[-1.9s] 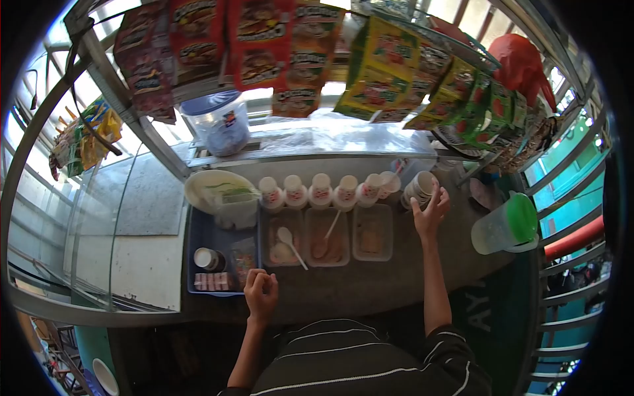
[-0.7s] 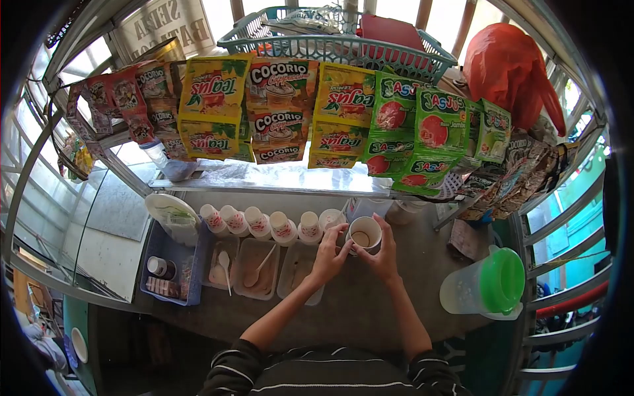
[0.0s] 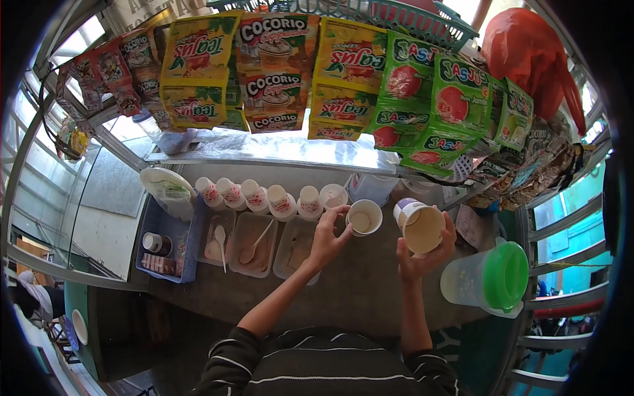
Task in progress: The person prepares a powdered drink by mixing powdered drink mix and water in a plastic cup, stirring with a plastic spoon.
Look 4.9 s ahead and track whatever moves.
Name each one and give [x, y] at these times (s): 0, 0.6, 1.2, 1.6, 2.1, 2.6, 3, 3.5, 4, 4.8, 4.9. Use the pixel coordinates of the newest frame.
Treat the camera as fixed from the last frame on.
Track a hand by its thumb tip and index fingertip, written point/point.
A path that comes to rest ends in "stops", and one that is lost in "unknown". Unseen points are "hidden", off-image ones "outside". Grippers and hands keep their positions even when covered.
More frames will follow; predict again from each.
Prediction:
paper cup with dark print: [420, 225] [401, 245] [322, 304] [281, 303] [254, 296] stops
white plastic spoon: [222, 245] [222, 245] [222, 245] [222, 245] [222, 245] [222, 245] [220, 237] [214, 224] [220, 244] [209, 248] [213, 231]
left hand: [352, 226]/[348, 207] [354, 222]/[349, 206] [273, 290]/[274, 285] [248, 300]/[249, 294] [249, 314]/[236, 286] [231, 302]/[226, 287] [212, 290]/[212, 285] [210, 282]/[216, 280] [207, 260]/[217, 267] stops
right hand: [397, 237]/[440, 227] [382, 256]/[423, 243] [314, 321]/[326, 290] [274, 320]/[277, 295] [248, 313]/[252, 287] [220, 269]/[220, 251] [227, 254]/[224, 240] [209, 221]/[211, 220] [224, 234]/[223, 237] [207, 249]/[205, 248] [213, 235]/[210, 232]

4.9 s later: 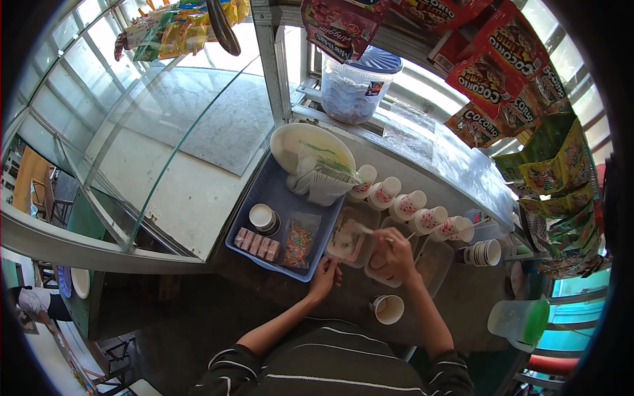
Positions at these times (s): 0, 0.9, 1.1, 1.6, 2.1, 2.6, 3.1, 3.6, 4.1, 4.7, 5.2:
white plastic spoon: [365, 230] [360, 216] [352, 224] [363, 248] [370, 248] [369, 241] [378, 244] [369, 249] [365, 248] [375, 253] [368, 244]
clear tub of pale pink powder: [353, 235] [351, 236] [351, 235] [356, 235] [358, 235] [358, 234] [366, 229] stops
right hand: [381, 240]/[375, 235] [373, 229]/[368, 223] [360, 232]/[357, 227] [374, 253]/[373, 252] [381, 252]/[379, 251] [373, 262]/[373, 256] [381, 249]/[384, 249] [392, 247]/[383, 249] [390, 250]/[379, 252] [404, 255]/[396, 258] [392, 253]/[385, 252]

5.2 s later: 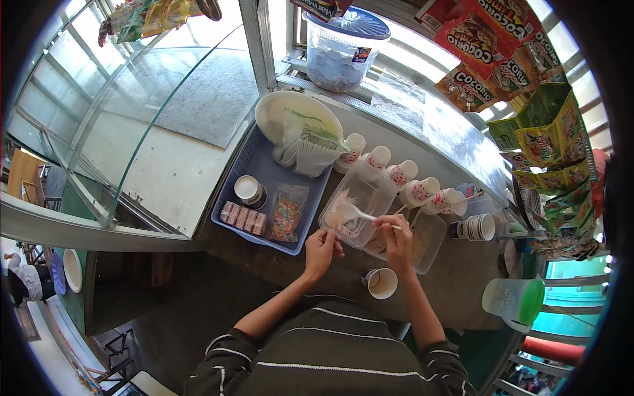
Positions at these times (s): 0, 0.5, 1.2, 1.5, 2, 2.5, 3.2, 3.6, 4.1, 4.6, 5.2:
white plastic spoon: [359, 214] [372, 213] [370, 209] [366, 219] [361, 210] [361, 226] [359, 226] [359, 224] [363, 206] [355, 222] [377, 215]
right hand: [384, 223]/[376, 222] [400, 221]/[391, 222] [398, 222]/[388, 221] [399, 226]/[388, 227] [384, 223]/[378, 220] [393, 228]/[382, 230] [391, 228]/[382, 229] [389, 224]/[378, 228] [387, 219]/[381, 219] [387, 226]/[373, 230] [383, 228]/[383, 227]

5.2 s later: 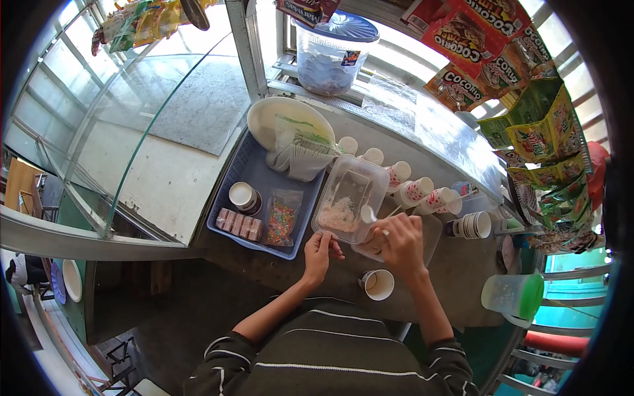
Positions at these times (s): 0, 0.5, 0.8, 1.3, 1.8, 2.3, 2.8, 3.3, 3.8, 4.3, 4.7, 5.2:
white plastic spoon: [371, 218] [368, 216] [367, 222] [365, 227] [359, 227] [356, 219] [370, 222] [349, 222] [350, 226] [355, 221] [346, 221] [335, 226]
clear tub of pale pink powder: [351, 200] [348, 199] [352, 200] [353, 202] [352, 203] [353, 204] [350, 203] [352, 204] [353, 206] [356, 207] [342, 209] [339, 209]
right hand: [377, 230]/[377, 229] [368, 235]/[369, 229] [369, 236]/[371, 232] [384, 214]/[379, 223] [374, 218]/[372, 225] [382, 225]/[374, 226] [396, 222]/[388, 227] [369, 232]/[362, 230] [374, 234]/[368, 235] [381, 229]/[373, 230] [368, 246]/[361, 235] [397, 263]/[403, 245]

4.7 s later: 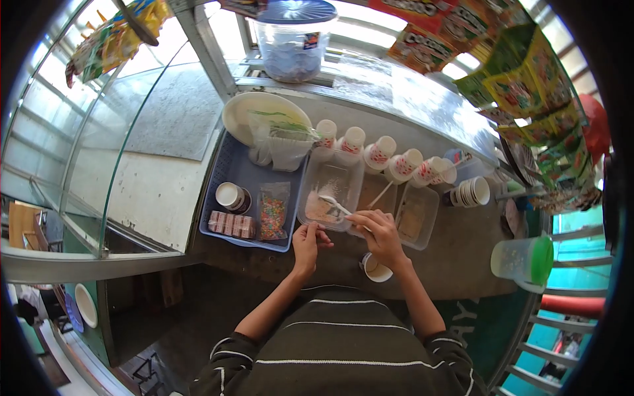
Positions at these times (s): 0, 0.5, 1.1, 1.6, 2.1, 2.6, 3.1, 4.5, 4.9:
white plastic spoon: [337, 205] [326, 211] stops
left hand: [314, 221]/[323, 228] [311, 221]/[318, 225] [304, 220]/[310, 227] [307, 234]/[313, 240] [304, 258]/[301, 247] [352, 235]/[350, 217] [409, 222]/[404, 208] [533, 278]/[539, 246] [533, 276]/[540, 246]
right hand: [359, 227]/[351, 218] [393, 241]/[396, 222] [432, 252]/[441, 240] [428, 238]/[430, 228] [512, 275]/[517, 283] [539, 277]/[541, 276] [557, 276]/[564, 273] [548, 265]/[553, 250] [547, 266]/[550, 252]

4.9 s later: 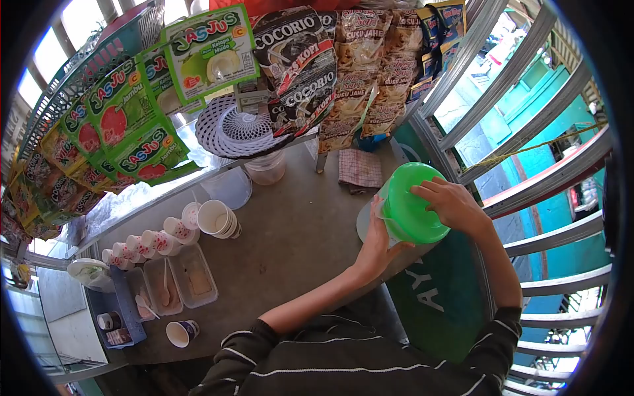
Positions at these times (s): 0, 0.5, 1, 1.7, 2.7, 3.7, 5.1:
paper cup with dark print: [181, 333] [181, 333] [181, 333] [181, 333] [181, 333] [182, 332] [141, 327]
plastic spoon coated with brown powder: [165, 285] [165, 285] [165, 285] [165, 285] [165, 285] [165, 285] [148, 301]
right hand: [428, 210]/[416, 189] [431, 208]/[414, 194] [432, 207]/[416, 198] [435, 206]/[416, 201] [251, 346]/[232, 330] [166, 285]/[159, 276] [166, 310]/[159, 304]

